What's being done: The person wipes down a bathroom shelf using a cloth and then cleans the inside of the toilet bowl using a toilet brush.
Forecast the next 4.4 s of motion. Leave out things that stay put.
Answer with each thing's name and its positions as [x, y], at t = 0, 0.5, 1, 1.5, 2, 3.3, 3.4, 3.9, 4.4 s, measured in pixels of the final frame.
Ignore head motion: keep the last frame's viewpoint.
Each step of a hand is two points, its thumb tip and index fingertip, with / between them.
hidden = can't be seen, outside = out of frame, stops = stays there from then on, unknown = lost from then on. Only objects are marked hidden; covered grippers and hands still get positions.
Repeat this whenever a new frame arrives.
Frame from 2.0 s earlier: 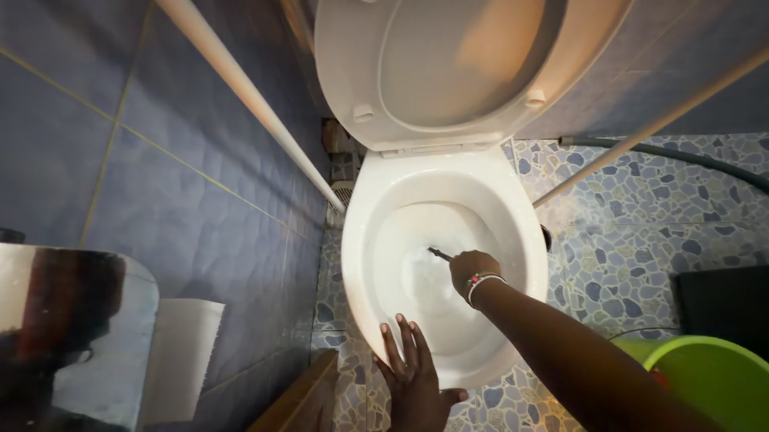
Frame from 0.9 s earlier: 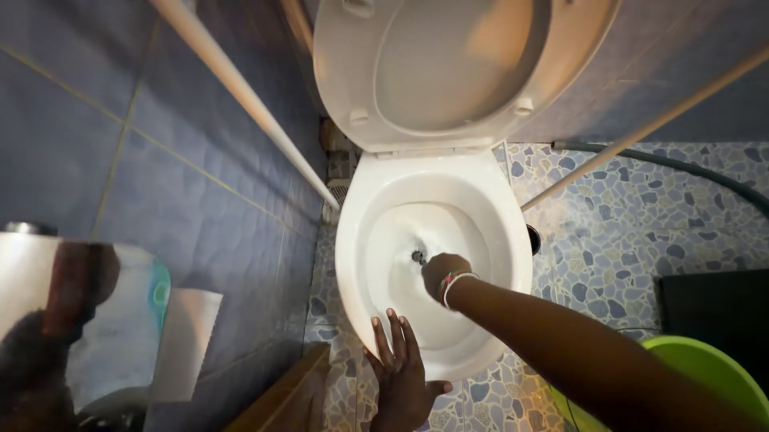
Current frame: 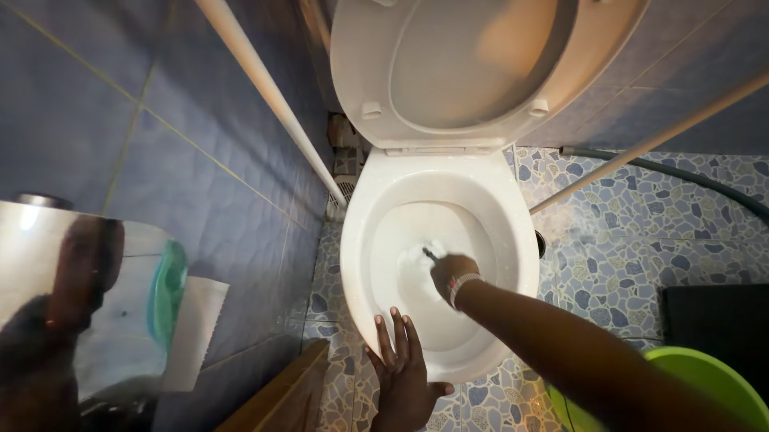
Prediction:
black toilet brush with white bristles: [431, 256] [431, 257] [422, 260] [478, 271] [487, 286] [426, 241] [426, 240] [500, 244] [494, 283]
left hand: [454, 390]/[402, 320] [457, 392]/[404, 321] [459, 394]/[405, 324] [457, 386]/[405, 317] [455, 390]/[404, 320] [448, 381]/[396, 313] [448, 379]/[396, 308] [437, 376]/[394, 317] [427, 377]/[382, 319]
right hand: [454, 292]/[451, 286] [444, 291]/[443, 291] [445, 298]/[442, 296] [513, 314]/[513, 314] [527, 321]/[515, 313] [447, 256]/[447, 260] [444, 257]/[445, 261] [538, 294]/[534, 288] [525, 311]/[490, 292]

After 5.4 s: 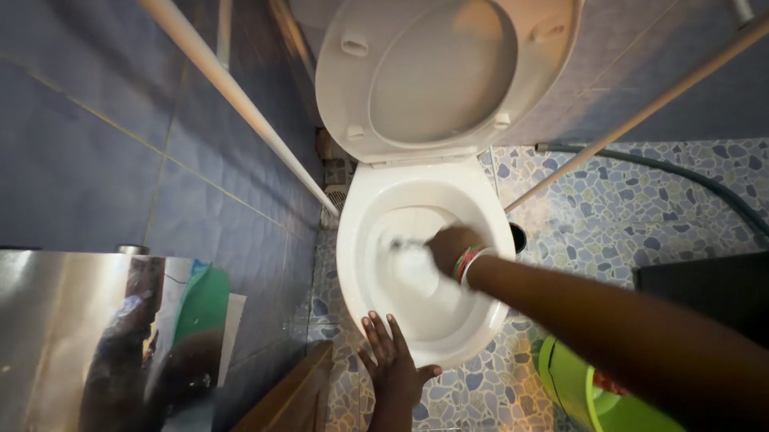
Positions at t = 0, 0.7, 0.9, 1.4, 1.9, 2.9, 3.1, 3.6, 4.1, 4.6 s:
black toilet brush with white bristles: [413, 245] [414, 253] [429, 309] [451, 278] [445, 270] [451, 325] [467, 330] [461, 291] [438, 251] [456, 258]
left hand: [444, 371]/[385, 319] [444, 368]/[385, 312] [441, 378]/[383, 321] [411, 369]/[382, 327] [412, 378]/[382, 338] [441, 415]/[406, 372] [443, 405]/[408, 365] [447, 386]/[411, 349] [434, 357]/[401, 323] [439, 335]/[412, 306]
right hand: [442, 269]/[438, 265] [427, 267]/[432, 272] [466, 308]/[463, 308] [481, 320]/[478, 314] [467, 330]/[465, 325] [487, 356]/[475, 334] [498, 342]/[486, 323] [507, 330]/[503, 316] [516, 319]/[498, 288] [506, 294]/[501, 287]

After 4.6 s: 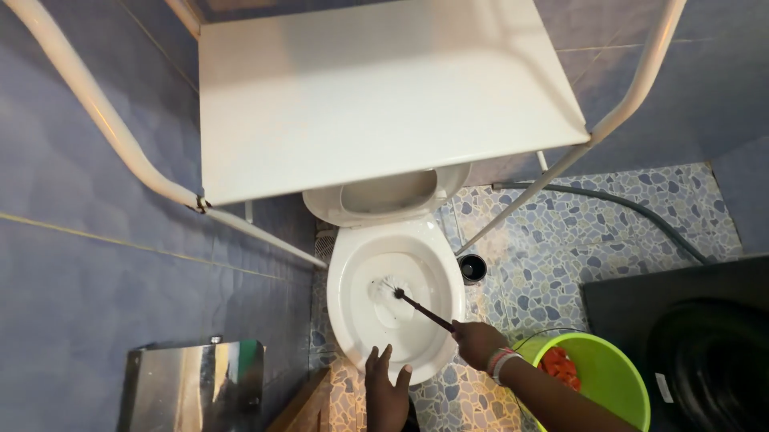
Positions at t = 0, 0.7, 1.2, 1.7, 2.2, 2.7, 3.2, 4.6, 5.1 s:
black toilet brush with white bristles: [421, 308] [511, 303] [487, 285] [472, 259] stops
white toilet seat with lid: [387, 196] [387, 196] [384, 197] [382, 198] [380, 199] [385, 246] [394, 265] [378, 225] [413, 217]
left hand: [408, 369]/[388, 347] [452, 336]/[438, 316] [457, 318]/[444, 300] [439, 315]/[427, 300] [392, 219]/[367, 199] [376, 279]/[370, 295] [386, 308]/[383, 312] [338, 198]/[341, 190] [458, 299]/[452, 275]
right hand: [457, 335]/[454, 328] [537, 337]/[534, 334] [501, 304]/[502, 308] [485, 265]/[487, 253] [407, 176]/[406, 159] [389, 182]/[390, 148] [361, 148]/[363, 128] [494, 278]/[495, 245] [575, 352]/[573, 330]

